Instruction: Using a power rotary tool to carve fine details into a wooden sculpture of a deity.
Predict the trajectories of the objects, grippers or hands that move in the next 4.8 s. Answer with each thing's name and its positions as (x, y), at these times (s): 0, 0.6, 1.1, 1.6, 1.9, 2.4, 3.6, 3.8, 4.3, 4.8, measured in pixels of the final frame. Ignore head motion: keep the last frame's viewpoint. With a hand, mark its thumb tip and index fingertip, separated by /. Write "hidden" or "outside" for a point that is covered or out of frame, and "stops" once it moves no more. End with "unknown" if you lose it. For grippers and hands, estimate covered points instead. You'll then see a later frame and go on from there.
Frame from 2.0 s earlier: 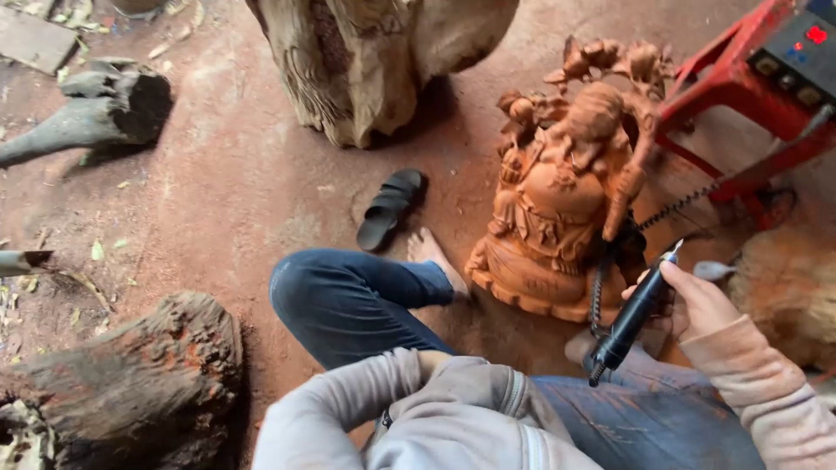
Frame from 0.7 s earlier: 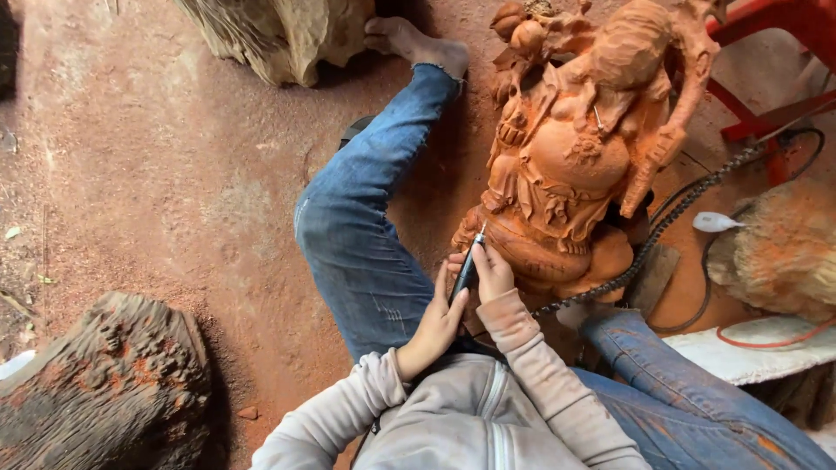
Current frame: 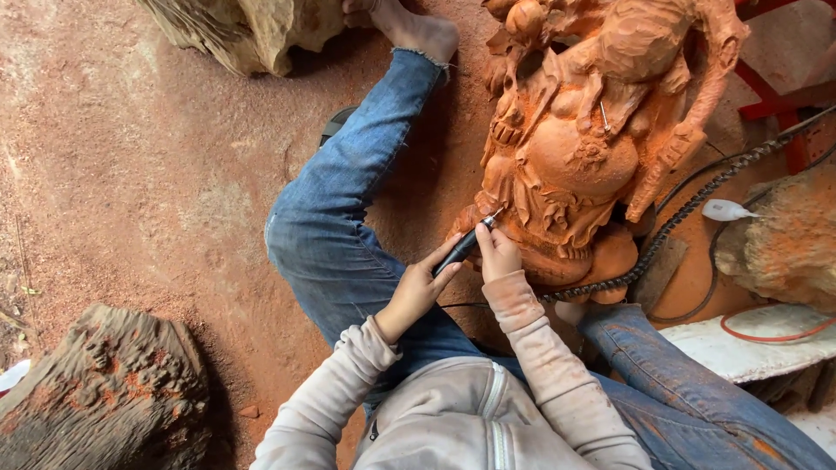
right hand: (478, 225)/(479, 249) (479, 224)/(478, 243) (476, 226)/(473, 244) (480, 224)/(475, 237) (478, 228)/(472, 243) (477, 226)/(472, 244) (471, 223)/(468, 243) stops

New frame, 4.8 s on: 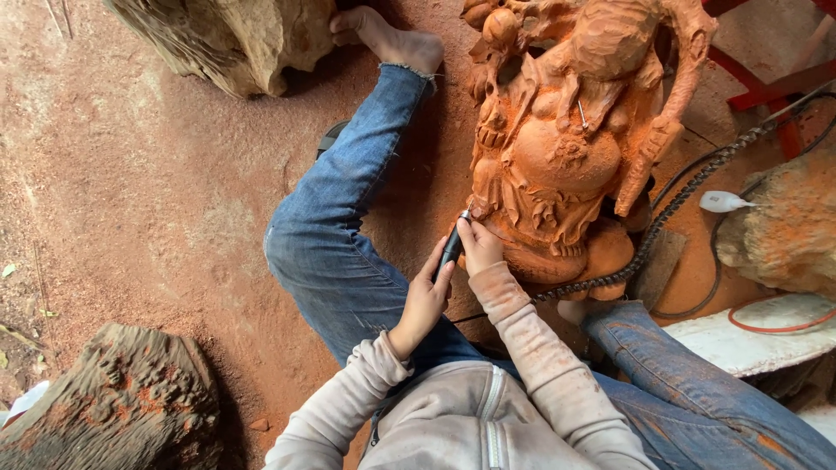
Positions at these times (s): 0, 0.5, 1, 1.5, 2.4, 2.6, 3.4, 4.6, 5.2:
left hand: (452, 264)/(449, 238) (448, 265)/(449, 236) (447, 268)/(447, 239) (447, 267)/(448, 236) (448, 268)/(449, 234) (451, 267)/(448, 232) (464, 272)/(458, 238) stops

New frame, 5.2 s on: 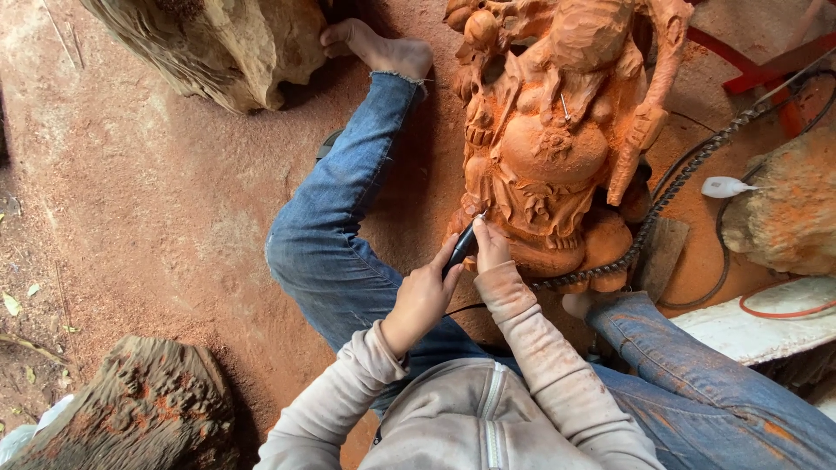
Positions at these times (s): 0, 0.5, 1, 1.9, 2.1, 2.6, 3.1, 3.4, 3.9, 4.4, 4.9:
black rotary carving tool: (461, 249) (454, 246) (453, 245) (454, 244) (456, 242) (444, 241) (443, 248) (441, 242) stops
left hand: (461, 268)/(456, 236) (451, 269)/(449, 237) (449, 268)/(449, 233) (452, 268)/(450, 232) (452, 266)/(451, 231) (439, 264)/(442, 231) (436, 269)/(439, 236) (434, 265)/(437, 231) (428, 261)/(435, 228) stops
right hand: (475, 218)/(469, 240) (469, 223)/(466, 248) (467, 221)/(464, 245) (467, 221)/(463, 229) (470, 221)/(467, 227) (461, 222)/(457, 236) stops

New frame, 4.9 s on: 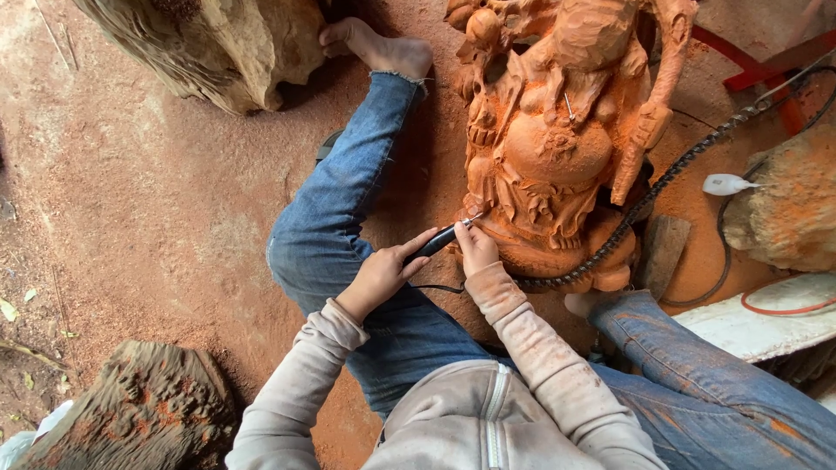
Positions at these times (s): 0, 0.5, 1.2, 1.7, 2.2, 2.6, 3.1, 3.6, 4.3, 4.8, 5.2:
black rotary carving tool: (436, 242) (438, 240) (438, 242) (437, 240) (437, 242) (439, 241) (438, 243) (454, 251) (489, 258) stops
left hand: (427, 262)/(433, 230) (427, 261)/(433, 227) (428, 261)/(434, 229) (425, 261)/(431, 229) (425, 261)/(432, 229) (426, 260)/(434, 228) (431, 265)/(436, 231) (451, 274)/(451, 240) (494, 279)/(490, 235) (493, 280)/(487, 235) (488, 282)/(482, 239)
right hand: (454, 225)/(457, 248) (455, 223)/(459, 247) (456, 224)/(457, 246) (453, 222)/(456, 244) (453, 225)/(457, 248) (454, 224)/(457, 247) (453, 223)/(456, 246) (467, 226)/(464, 245) (485, 229)/(471, 241) (475, 229)/(471, 254) (474, 230)/(470, 254)

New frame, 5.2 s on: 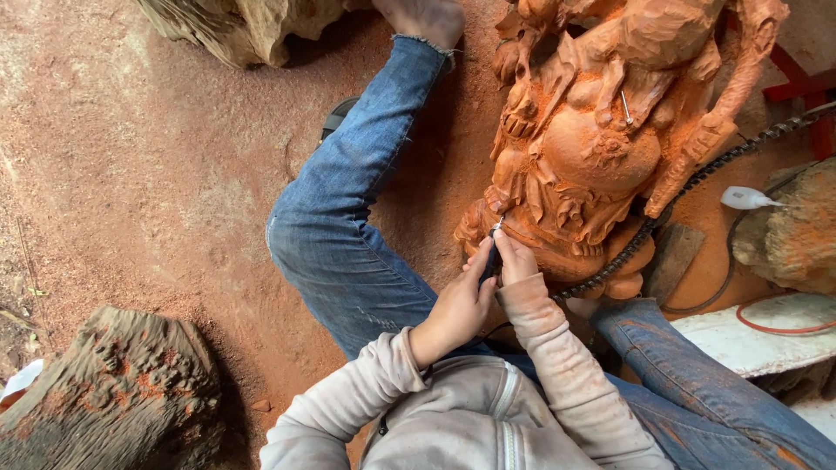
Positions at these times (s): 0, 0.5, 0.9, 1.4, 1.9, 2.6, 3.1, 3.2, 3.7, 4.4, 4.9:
black rotary carving tool: (491, 260) (474, 259) (453, 255) (452, 247) (453, 246) (452, 248) (450, 250) (450, 249) (457, 248) stops
left hand: (495, 282)/(492, 236) (477, 283)/(480, 237) (456, 276)/(469, 234) (449, 263)/(466, 228) (447, 262)/(468, 228) (449, 264)/(467, 230) (451, 265)/(469, 232) (451, 265)/(470, 231) (455, 262)/(475, 229) stops
right hand: (483, 225)/(475, 250) (482, 226)/(474, 243) (469, 229)/(463, 240) (475, 221)/(465, 230) (477, 221)/(466, 228) (477, 225)/(466, 228) (478, 226)/(467, 228) (479, 225)/(468, 228) (486, 219)/(474, 220) (485, 214)/(472, 228) (484, 214)/(469, 227)

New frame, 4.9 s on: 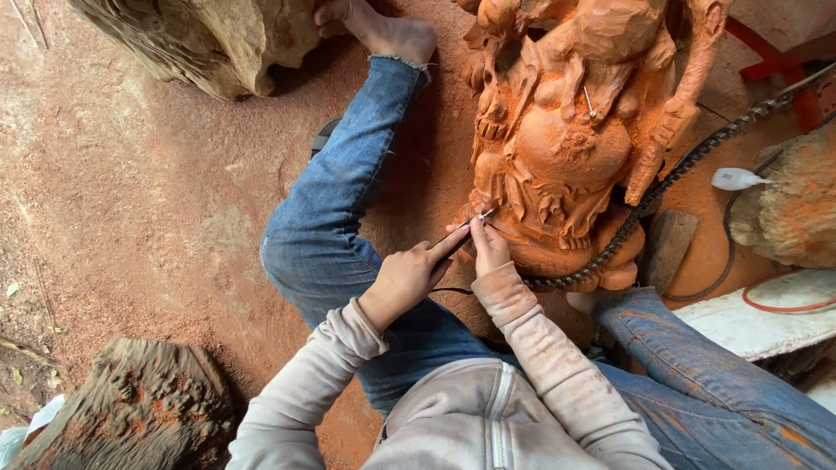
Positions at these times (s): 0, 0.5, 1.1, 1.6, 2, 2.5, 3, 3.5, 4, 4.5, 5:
black rotary carving tool: (449, 248) (456, 252) (468, 242) (472, 237) (475, 233) (471, 242) (450, 230) (451, 230) (464, 241) (472, 251) (505, 266)
left hand: (446, 264)/(462, 228) (455, 273)/(462, 234) (473, 260)/(472, 218) (475, 258)/(475, 215) (478, 257)/(477, 212) (474, 263)/(474, 221) (454, 246)/(458, 210) (448, 247)/(459, 210) (463, 259)/(467, 219) (471, 273)/(473, 231) (513, 280)/(488, 230)
right hand: (472, 216)/(459, 230) (464, 218)/(459, 237) (474, 205)/(469, 220) (473, 193)/(467, 219) (472, 189)/(463, 215) (471, 202)/(468, 226) (465, 196)/(465, 215) (467, 199)/(462, 218) (474, 208)/(474, 229) (476, 212)/(471, 232) (483, 213)/(488, 237)

